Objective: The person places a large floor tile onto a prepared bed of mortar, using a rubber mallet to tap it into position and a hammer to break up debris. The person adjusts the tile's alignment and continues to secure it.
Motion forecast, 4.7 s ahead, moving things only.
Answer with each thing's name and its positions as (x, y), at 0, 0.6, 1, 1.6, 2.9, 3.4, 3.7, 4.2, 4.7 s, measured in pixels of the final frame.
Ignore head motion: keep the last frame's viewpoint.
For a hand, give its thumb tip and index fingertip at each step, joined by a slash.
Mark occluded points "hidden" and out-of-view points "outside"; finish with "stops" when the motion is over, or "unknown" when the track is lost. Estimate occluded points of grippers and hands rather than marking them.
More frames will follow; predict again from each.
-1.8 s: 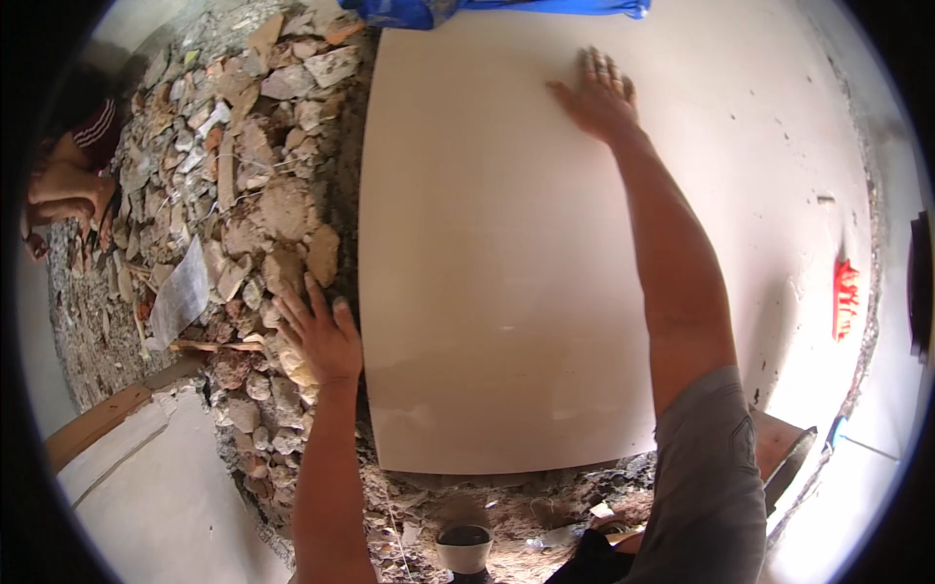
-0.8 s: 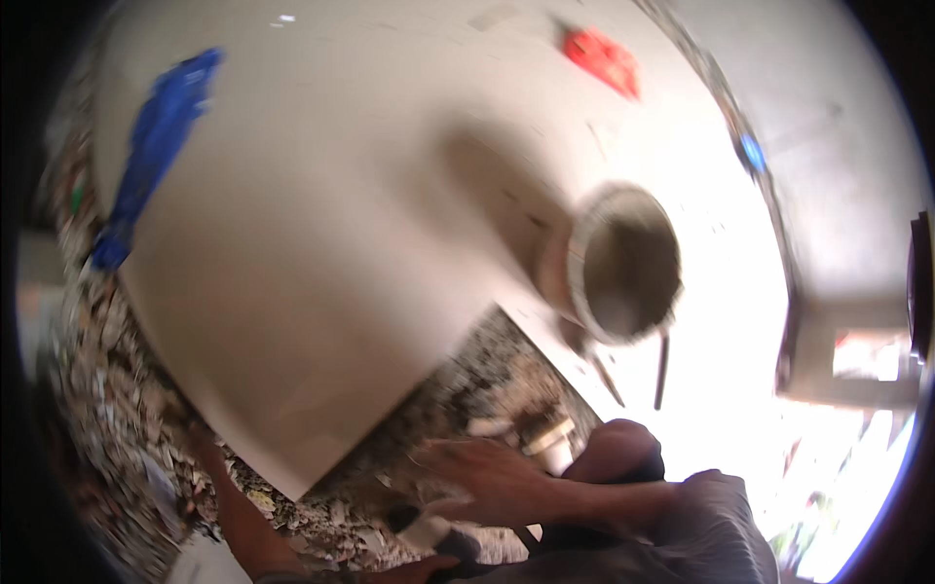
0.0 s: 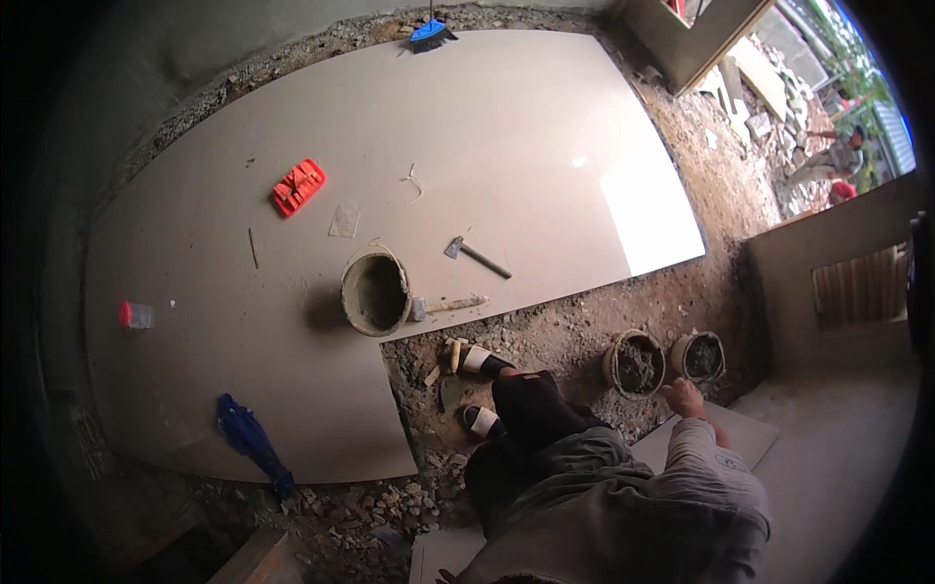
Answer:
left hand: (412, 531)/(396, 538) (403, 489)/(376, 490) (435, 452)/(400, 451) (436, 325)/(408, 321) (606, 261)/(591, 268) (617, 252)/(600, 261) (648, 255)/(632, 262) (736, 224)/(720, 220) (719, 209)/(706, 209)
right hand: (666, 388)/(677, 386) (659, 421)/(657, 427) (678, 439)/(672, 447) (647, 455)/(639, 465) (765, 356)/(759, 362) (754, 364)/(747, 379) (764, 357)/(760, 361) (798, 325)/(793, 329) (797, 247)/(790, 252)

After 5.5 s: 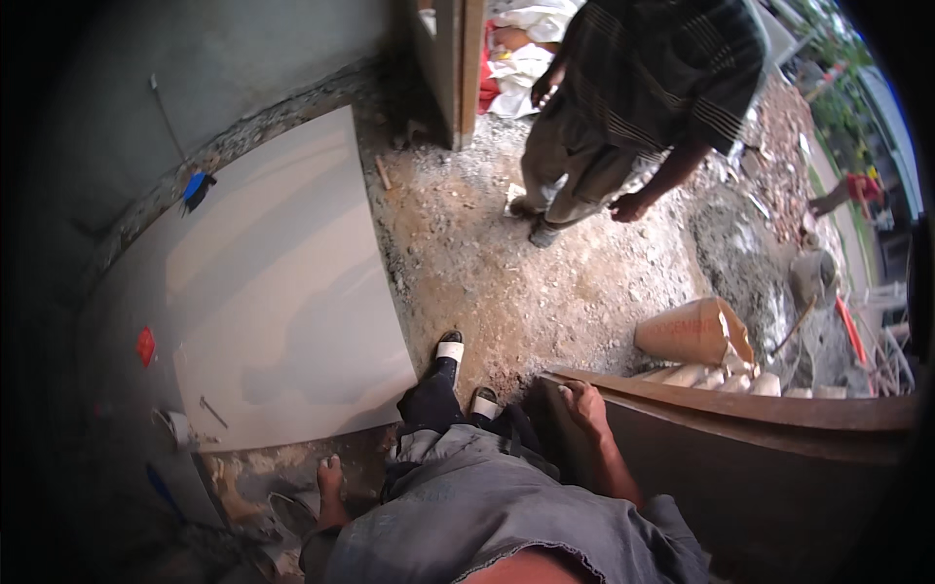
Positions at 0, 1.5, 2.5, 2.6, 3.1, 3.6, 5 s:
left hand: (334, 457)/(328, 461) (345, 565)/(348, 566) (387, 564)/(391, 566) (383, 554)/(388, 557) (382, 550)/(388, 550) (477, 535)/(473, 535) (348, 520)/(351, 519)
right hand: (564, 391)/(569, 388) (520, 452)/(533, 451) (243, 556)/(247, 538) (312, 496)/(317, 479) (424, 484)/(415, 489) (448, 448)/(440, 452) (437, 524)/(438, 507)

